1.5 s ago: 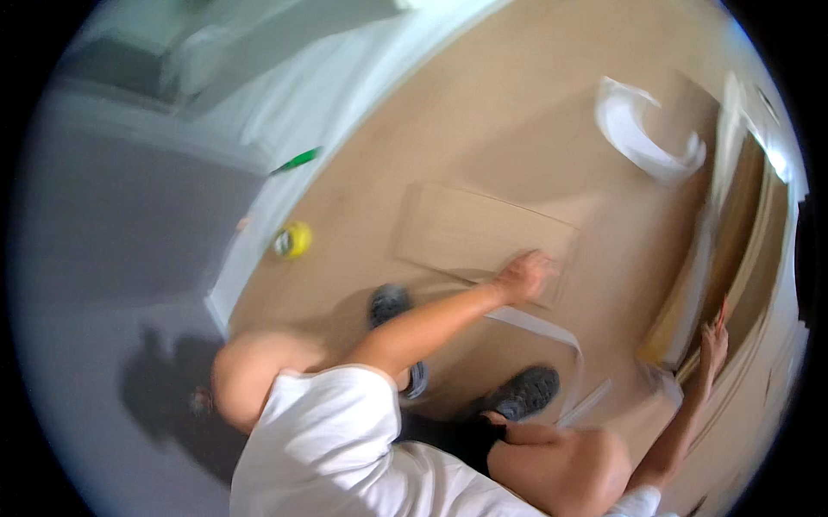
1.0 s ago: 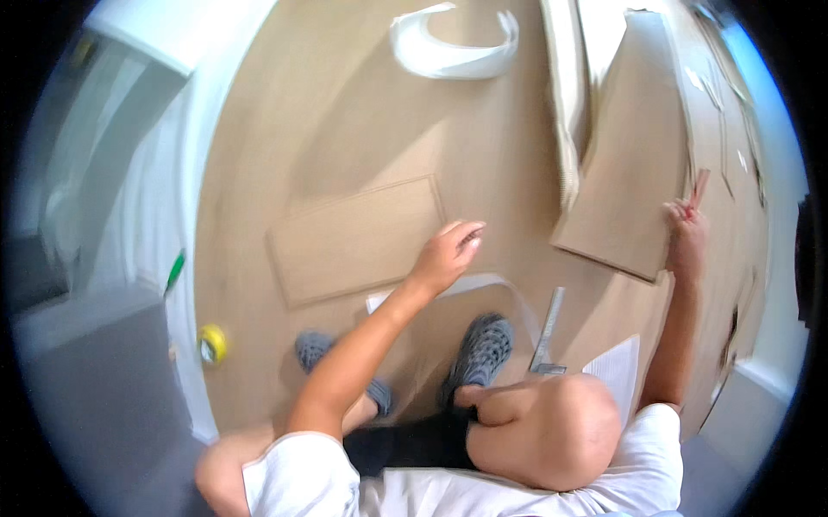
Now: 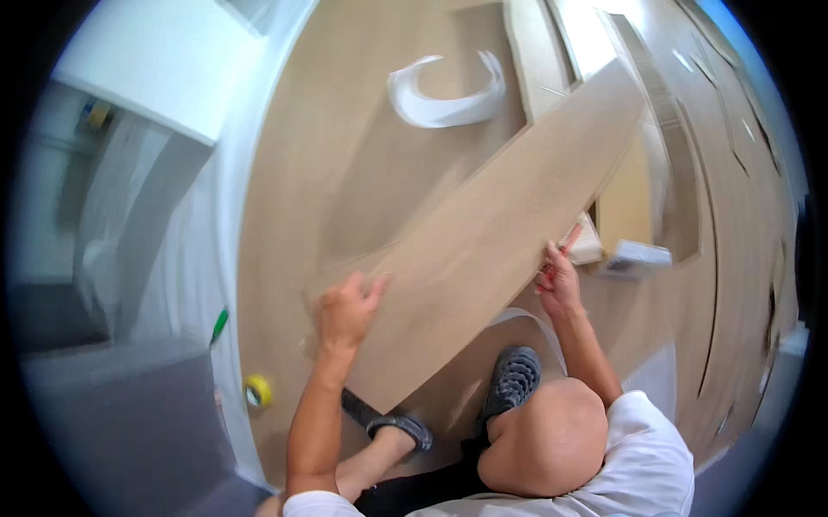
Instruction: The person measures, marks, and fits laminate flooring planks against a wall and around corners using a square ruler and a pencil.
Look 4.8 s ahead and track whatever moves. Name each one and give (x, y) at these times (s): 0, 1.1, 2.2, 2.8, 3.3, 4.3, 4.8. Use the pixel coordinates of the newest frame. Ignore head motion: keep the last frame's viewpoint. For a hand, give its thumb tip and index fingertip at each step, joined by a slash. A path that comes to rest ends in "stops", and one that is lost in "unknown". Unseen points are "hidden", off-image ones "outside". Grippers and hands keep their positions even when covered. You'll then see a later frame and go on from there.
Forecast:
long laminate plank: (489, 235) (385, 299) (438, 320) (473, 309) (451, 298) (458, 296) (455, 284)
red pencil: (564, 249) (539, 297) (529, 257) (625, 282) (652, 264) (563, 419) (623, 383)
open cardboard box of planks: (627, 162) (627, 162) (627, 162) (635, 210) (651, 187) stops
left hand: (387, 278)/(360, 294) (327, 321)/(342, 302) (343, 322)/(358, 309) (362, 300)/(376, 289) (369, 294)/(376, 294) (375, 286)/(386, 299) (379, 288)/(392, 301)
right hand: (553, 245)/(545, 251) (518, 307)/(544, 312) (534, 270)/(545, 249) (613, 279)/(627, 286) (644, 264)/(653, 263) (567, 421)/(577, 412) (614, 374)/(602, 377)

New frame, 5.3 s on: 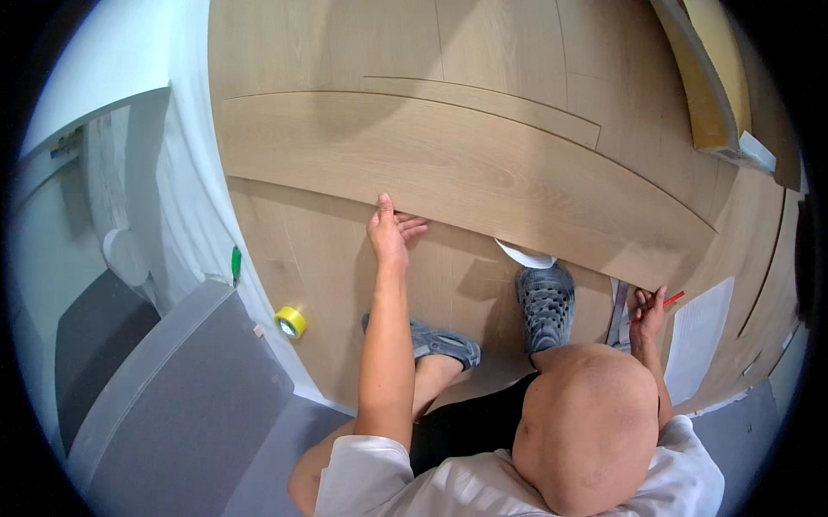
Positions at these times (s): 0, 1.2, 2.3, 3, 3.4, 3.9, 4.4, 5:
long laminate plank: (476, 171) (505, 182) (471, 171) (485, 169) stops
red pencil: (671, 300) (666, 308) (667, 304) (657, 304) (630, 226) (637, 160) (604, 128) (382, 86)
left hand: (381, 194)/(401, 201) (375, 195)/(392, 200) (382, 193)/(400, 202) (389, 185)/(387, 198) (471, 145)/(419, 108) (479, 146)/(423, 107) (485, 146)/(425, 108) (490, 144)/(427, 107)
right hand: (665, 287)/(651, 284) (663, 291)/(651, 287) (666, 288)/(653, 283) (653, 300)/(640, 301) (639, 229)/(630, 206) (634, 147)/(616, 151) (593, 144)/(595, 134) (413, 92)/(408, 81)

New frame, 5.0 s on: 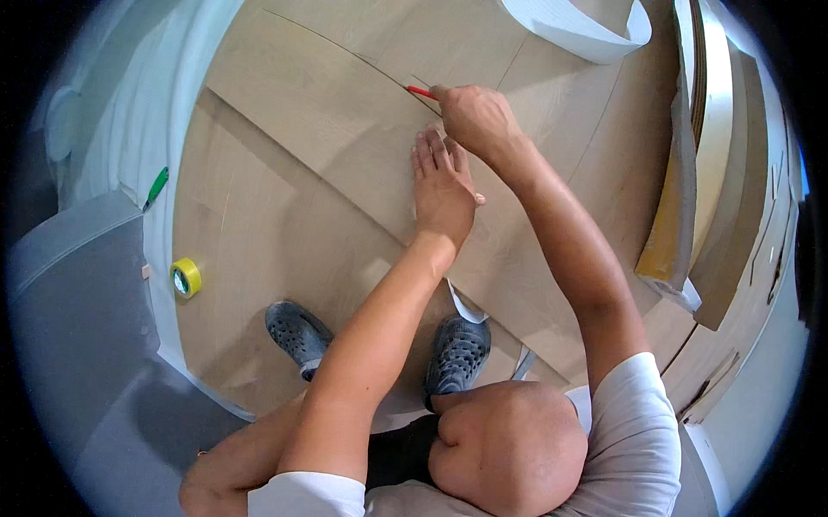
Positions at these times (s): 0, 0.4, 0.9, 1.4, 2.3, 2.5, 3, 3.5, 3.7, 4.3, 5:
long laminate plank: (455, 207) (455, 207) (455, 207) (445, 202) (577, 163) (582, 180) (563, 161) stops
short laminate plank offcut: (430, 93) (430, 93) (430, 93) (430, 93) (444, 191) (450, 190) (360, 177) (348, 187) stops
red pencil: (424, 93) (470, 124) (604, 273) (607, 365) (624, 348) (625, 335) (556, 370) (546, 372) (569, 313) (307, 198) (280, 180)
metal square ruler: (523, 366) (523, 366) (523, 366) (523, 366) (523, 366) (523, 366) (523, 366) (559, 368) (522, 352) (279, 216) (277, 190)
left hand: (480, 196)/(451, 136) (480, 195)/(454, 136) (471, 191)/(447, 133) (375, 219)/(364, 216) (491, 189)/(487, 150) (448, 228)/(443, 174) (356, 215)/(318, 174) (376, 224)/(358, 201) (466, 281)/(466, 253) (289, 251)/(272, 240) (281, 221)/(265, 210)
right hand: (448, 116)/(449, 104) (505, 148)/(488, 131) (612, 294)/(612, 282) (601, 364)/(597, 366) (622, 340)/(612, 353) (617, 330)/(605, 341) (551, 373)/(555, 376) (549, 384)/(560, 374) (536, 330)/(542, 310) (323, 209)/(319, 200) (297, 164)/(276, 152)

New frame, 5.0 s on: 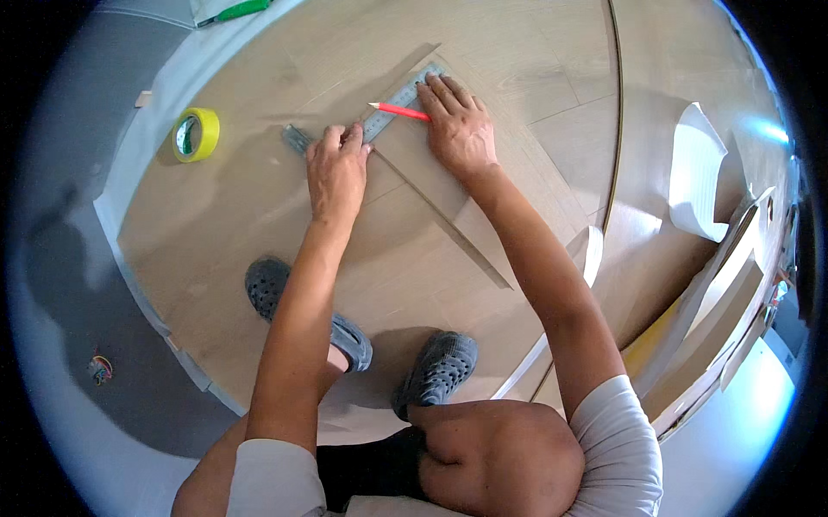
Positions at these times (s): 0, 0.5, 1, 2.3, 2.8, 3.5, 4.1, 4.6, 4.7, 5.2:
red pencil: (402, 111) (404, 109) (409, 107) (412, 107) (443, 106) (475, 106) (181, 106) (175, 85) (173, 81) (113, 189)
metal square ruler: (384, 116) (384, 116) (376, 122) (378, 122) (396, 107) (162, 246) (153, 227) (143, 229) (140, 229) (134, 219)
small wooden spacer block: (144, 100) (144, 100) (144, 100) (144, 100) (144, 100) (144, 100) (144, 100) (162, 77) (160, 76) (104, 173)
left hand: (366, 148)/(358, 125) (371, 145)/(364, 120) (364, 161)/(358, 147) (365, 172)/(367, 149) (361, 142)/(356, 135) (179, 273)/(167, 269) (168, 243)/(163, 242) (156, 245)/(155, 248) (152, 246)/(152, 248) (144, 241)/(146, 240)
right hand: (434, 113)/(424, 85) (437, 111)/(429, 79) (439, 111)/(429, 78) (439, 107)/(430, 79) (462, 108)/(455, 75) (497, 112)/(481, 96) (191, 94)/(182, 88) (183, 77)/(175, 71) (183, 77)/(171, 71) (122, 173)/(106, 173)

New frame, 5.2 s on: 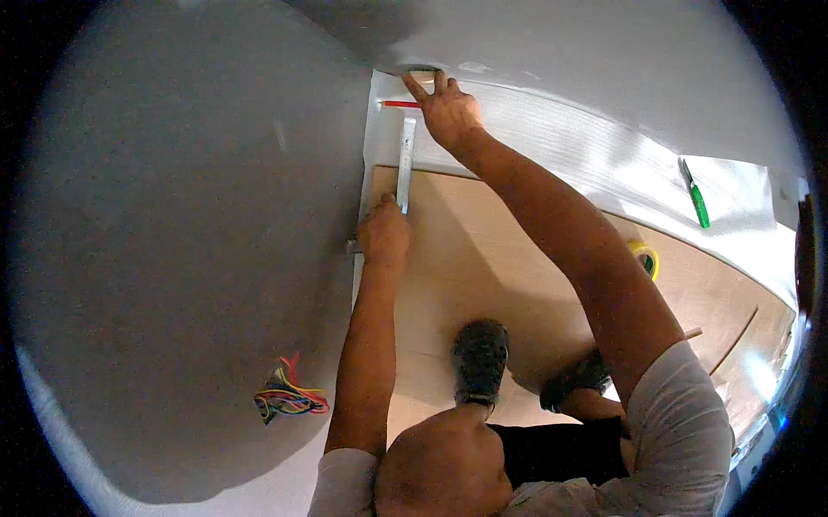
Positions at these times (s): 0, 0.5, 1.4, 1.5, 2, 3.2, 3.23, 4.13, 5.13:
red pencil: (402, 103) (480, 207) (481, 245) (481, 245) (482, 247) (479, 249) (478, 248) (543, 229) (564, 231)
metal square ruler: (405, 174) (395, 141) (383, 143) (383, 142) (385, 140) (383, 142) (383, 139) (553, 214) (572, 210)
left hand: (393, 210)/(389, 207) (388, 168)/(383, 168) (383, 177)/(374, 153) (383, 178)/(374, 154) (387, 178)/(377, 158) (380, 169)/(374, 154) (380, 169)/(374, 154) (547, 228)/(541, 234) (431, 79)/(403, 72)
right hand: (439, 106)/(411, 73) (502, 213)/(497, 181) (506, 259)/(502, 234) (506, 259)/(502, 234) (505, 262)/(504, 233) (499, 266)/(500, 236) (498, 266)/(500, 237) (545, 251)/(557, 240) (578, 253)/(586, 252)

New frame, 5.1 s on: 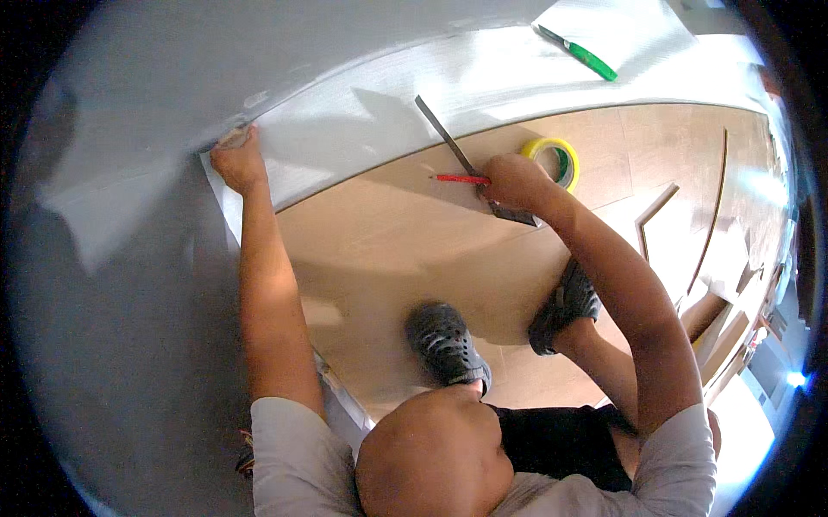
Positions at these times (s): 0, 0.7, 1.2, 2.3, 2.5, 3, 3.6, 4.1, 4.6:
red pencil: (461, 178) (443, 176) (413, 144) (425, 135) (426, 135) (429, 133) (424, 144) (413, 151) (421, 138)
metal square ruler: (457, 153) (444, 142) (422, 122) (423, 126) (424, 126) (426, 124) (421, 125) (413, 125) (414, 121)
small wooden spacer block: (235, 137) (366, 64) (374, 58) hidden hidden hidden (373, 57) stops
left hand: (258, 125)/(236, 133) (371, 65)/(351, 69) (367, 65)/(359, 65) (360, 62)/(354, 63) (360, 62)/(355, 63) (362, 61)/(356, 63) (369, 64)/(361, 63) (370, 66)/(360, 64) (365, 63)/(356, 68)
right hand: (487, 192)/(497, 186) (479, 186)/(484, 190) (434, 158)/(453, 160) (433, 160)/(457, 158) (432, 161)/(456, 159) (433, 162)/(460, 160) (429, 163)/(449, 164) (428, 166)/(446, 163) (427, 164)/(453, 166)

